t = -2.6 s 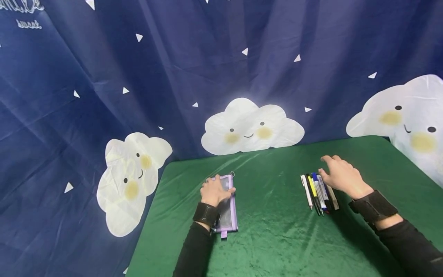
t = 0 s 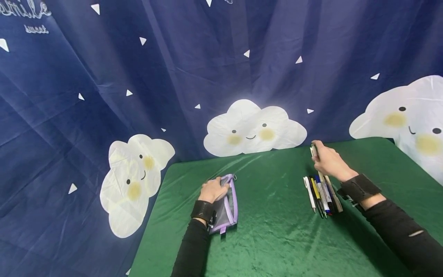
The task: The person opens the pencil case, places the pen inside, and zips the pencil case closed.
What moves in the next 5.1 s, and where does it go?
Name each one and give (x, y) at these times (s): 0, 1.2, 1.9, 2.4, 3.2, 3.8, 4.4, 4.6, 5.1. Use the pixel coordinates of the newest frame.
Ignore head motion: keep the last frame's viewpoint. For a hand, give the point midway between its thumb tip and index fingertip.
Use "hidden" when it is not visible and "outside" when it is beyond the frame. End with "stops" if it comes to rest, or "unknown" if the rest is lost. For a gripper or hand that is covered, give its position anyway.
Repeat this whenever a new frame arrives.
slim white and cream pen: (318, 162) (289, 162) (276, 166) (268, 165) (255, 166) (247, 171) (240, 180) (237, 183) (232, 190)
right hand: (315, 150) (287, 147) (274, 152) (266, 151) (254, 153) (247, 158) (240, 169) (238, 172) (234, 180)

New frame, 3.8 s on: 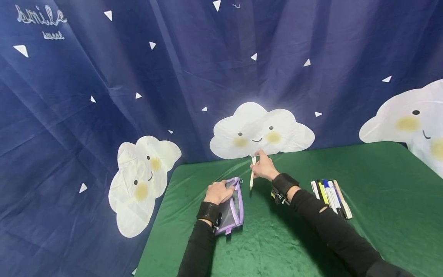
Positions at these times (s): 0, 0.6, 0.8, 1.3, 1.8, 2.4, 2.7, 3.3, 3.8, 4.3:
slim white and cream pen: (253, 173) (246, 183) (243, 185) (238, 192) (235, 197) hidden hidden hidden hidden hidden
right hand: (253, 161) (246, 172) (244, 175) (240, 182) (237, 189) (233, 193) (229, 197) unknown

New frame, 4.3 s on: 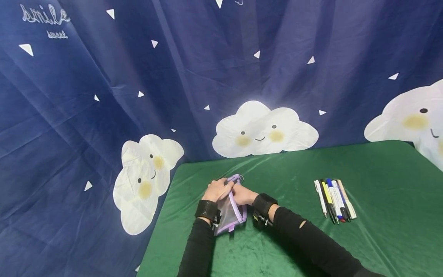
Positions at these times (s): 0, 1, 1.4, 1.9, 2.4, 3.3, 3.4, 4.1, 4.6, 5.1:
right hand: (228, 201) (244, 172) (259, 163) (287, 155) (320, 151) (341, 171) (342, 175) (342, 181) stops

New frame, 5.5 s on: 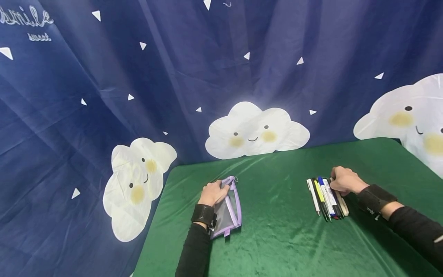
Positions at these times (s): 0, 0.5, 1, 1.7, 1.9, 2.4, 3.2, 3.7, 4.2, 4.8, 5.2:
cream highlighter pen: (340, 198) (342, 188) (334, 175) (309, 161) (304, 159) (290, 156) (278, 158) (271, 161) (261, 167) (250, 171) (243, 177)
right hand: (335, 184) (339, 172) (332, 159) (310, 146) (305, 145) (292, 143) (278, 142) (271, 147) (261, 154) (252, 158) (245, 165)

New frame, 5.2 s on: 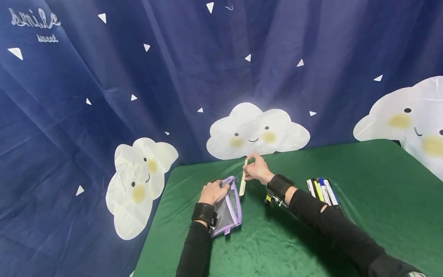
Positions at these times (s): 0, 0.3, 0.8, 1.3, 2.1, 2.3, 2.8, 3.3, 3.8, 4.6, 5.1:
cream highlighter pen: (244, 177) (240, 183) (235, 189) (228, 197) (223, 204) hidden hidden hidden hidden hidden hidden
right hand: (245, 165) (242, 170) (236, 177) (231, 185) (228, 192) (228, 195) (224, 197) (223, 201) (221, 205) (222, 209) (223, 211)

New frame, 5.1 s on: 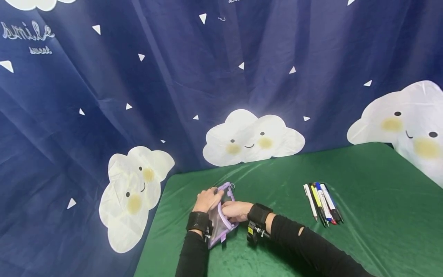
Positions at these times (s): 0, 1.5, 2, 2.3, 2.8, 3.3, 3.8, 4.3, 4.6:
right hand: (221, 218) (239, 189) (250, 173) (262, 165) (291, 156) (312, 159) (322, 172) (324, 182) (325, 185)

